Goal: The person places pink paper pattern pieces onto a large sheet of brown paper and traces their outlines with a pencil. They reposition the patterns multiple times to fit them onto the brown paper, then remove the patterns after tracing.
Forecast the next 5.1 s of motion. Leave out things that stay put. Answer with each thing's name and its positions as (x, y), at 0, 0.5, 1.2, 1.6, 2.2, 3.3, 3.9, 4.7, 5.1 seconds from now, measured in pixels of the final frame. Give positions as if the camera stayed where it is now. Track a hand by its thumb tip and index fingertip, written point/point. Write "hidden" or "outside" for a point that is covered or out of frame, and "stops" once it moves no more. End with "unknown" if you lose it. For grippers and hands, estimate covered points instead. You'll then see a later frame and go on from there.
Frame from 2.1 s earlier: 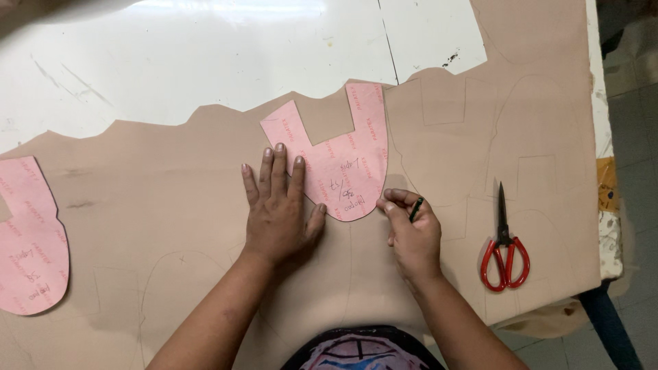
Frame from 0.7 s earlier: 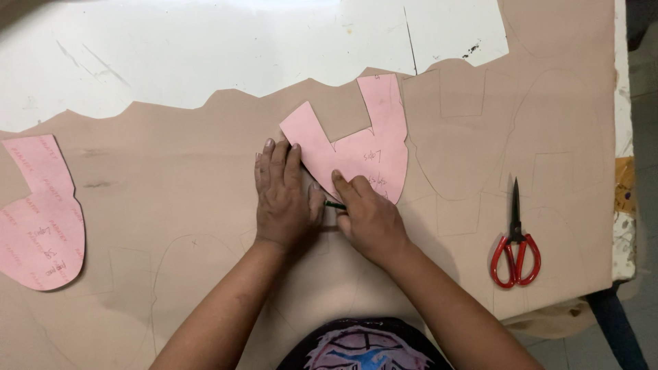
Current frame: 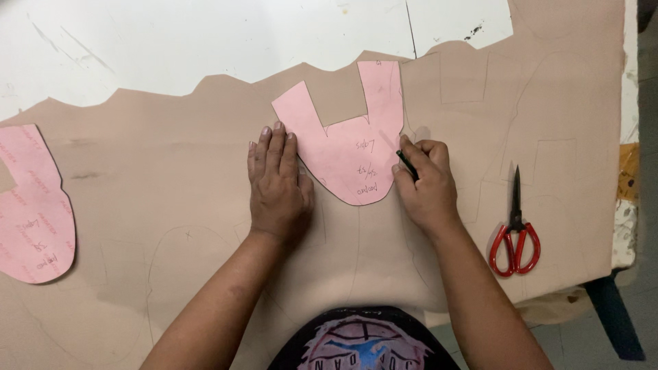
short dark green pencil: (407, 164) (415, 160) (419, 166) (424, 163) stops
left hand: (299, 171)/(288, 134) (297, 161)/(279, 114) (305, 162)/(273, 110) (305, 164)/(274, 111) (306, 162)/(273, 113) (306, 161)/(275, 114) (304, 150)/(270, 108) (300, 150)/(279, 94) (303, 152)/(280, 101)
right hand: (396, 171)/(403, 139) (398, 176)/(402, 132) (402, 173)/(408, 140) stops

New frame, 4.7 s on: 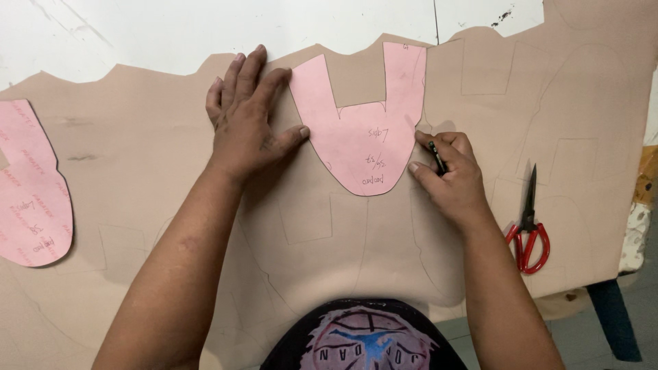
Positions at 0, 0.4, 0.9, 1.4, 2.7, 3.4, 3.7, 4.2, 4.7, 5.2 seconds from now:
left hand: (307, 137)/(287, 77) (310, 139)/(288, 84) (312, 142)/(286, 91) (314, 146)/(284, 97) (309, 142)/(281, 112) (308, 139)/(277, 111) stops

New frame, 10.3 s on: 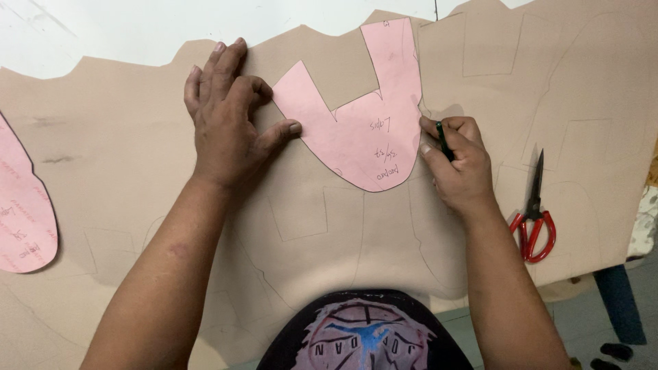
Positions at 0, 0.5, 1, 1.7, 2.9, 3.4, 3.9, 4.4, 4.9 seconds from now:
short dark green pencil: (444, 141) (444, 141) (442, 141) (440, 143) (434, 145) (435, 225) (436, 208) (448, 204) (443, 206)
left hand: (304, 129)/(266, 100) (305, 130)/(266, 101) (303, 129)/(266, 100) (300, 129)/(264, 102) (290, 108)/(251, 69) (269, 106)/(238, 68) (222, 278)/(196, 253) stops
right hand: (424, 148)/(424, 126) (424, 149)/(425, 121) (424, 149)/(425, 124) (423, 151)/(420, 122) (426, 156)/(429, 130) (436, 228)/(441, 215) (437, 212)/(441, 200) (444, 204)/(449, 193) (441, 207)/(447, 196)

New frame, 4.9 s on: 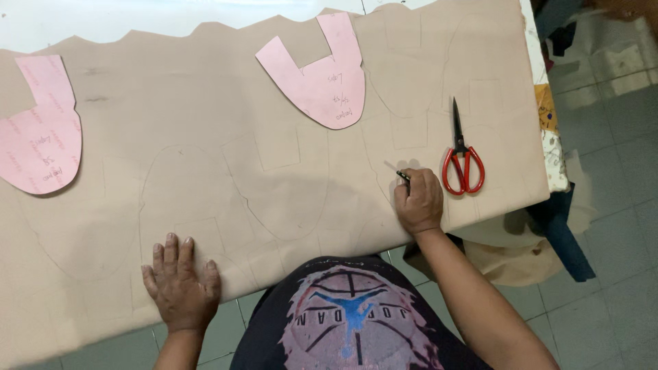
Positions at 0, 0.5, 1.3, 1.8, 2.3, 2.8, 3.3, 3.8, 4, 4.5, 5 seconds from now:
short dark green pencil: (403, 178) (402, 184) (403, 188) (409, 176) (500, 173) (498, 175) (496, 176) (499, 179) stops
left hand: (210, 263)/(187, 239) (209, 271)/(186, 248) (208, 276)/(184, 253) (205, 267)/(181, 244) (200, 264)/(177, 239) (197, 263)/(173, 240) (197, 265)/(172, 242) (201, 267)/(177, 244) stops
right hand: (402, 180)/(404, 168) (402, 187)/(404, 175) (403, 191)/(405, 179) (413, 176)/(410, 164) (494, 161)/(501, 164) (492, 166)/(499, 168) (490, 168)/(496, 171) (492, 168)/(498, 172) stops

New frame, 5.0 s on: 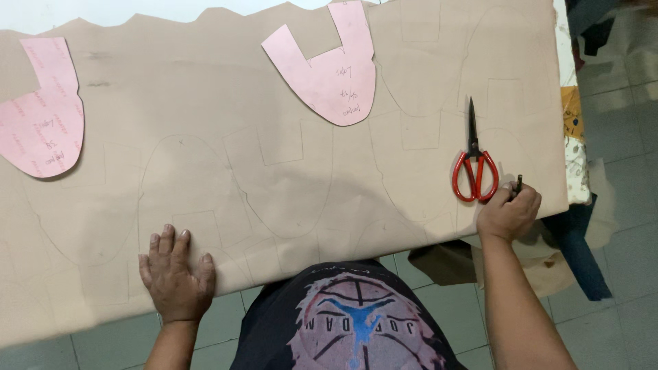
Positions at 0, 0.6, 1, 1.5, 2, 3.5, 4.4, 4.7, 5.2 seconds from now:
short dark green pencil: (518, 185) (517, 186) (514, 122) (387, 37) (380, 39) (388, 35) (396, 35) stops
left hand: (206, 257)/(184, 232) (207, 256)/(186, 233) (284, 180)/(264, 154) (322, 140)/(279, 95) (312, 142)/(281, 100) (306, 139)/(287, 96) stops
right hand: (511, 175)/(516, 181) (509, 177)/(516, 179) (499, 120)/(503, 117) (380, 58)/(377, 33) (378, 78)/(366, 28) (381, 78)/(374, 27) (382, 78)/(384, 35) (381, 65)/(376, 35) (381, 67)/(377, 35)

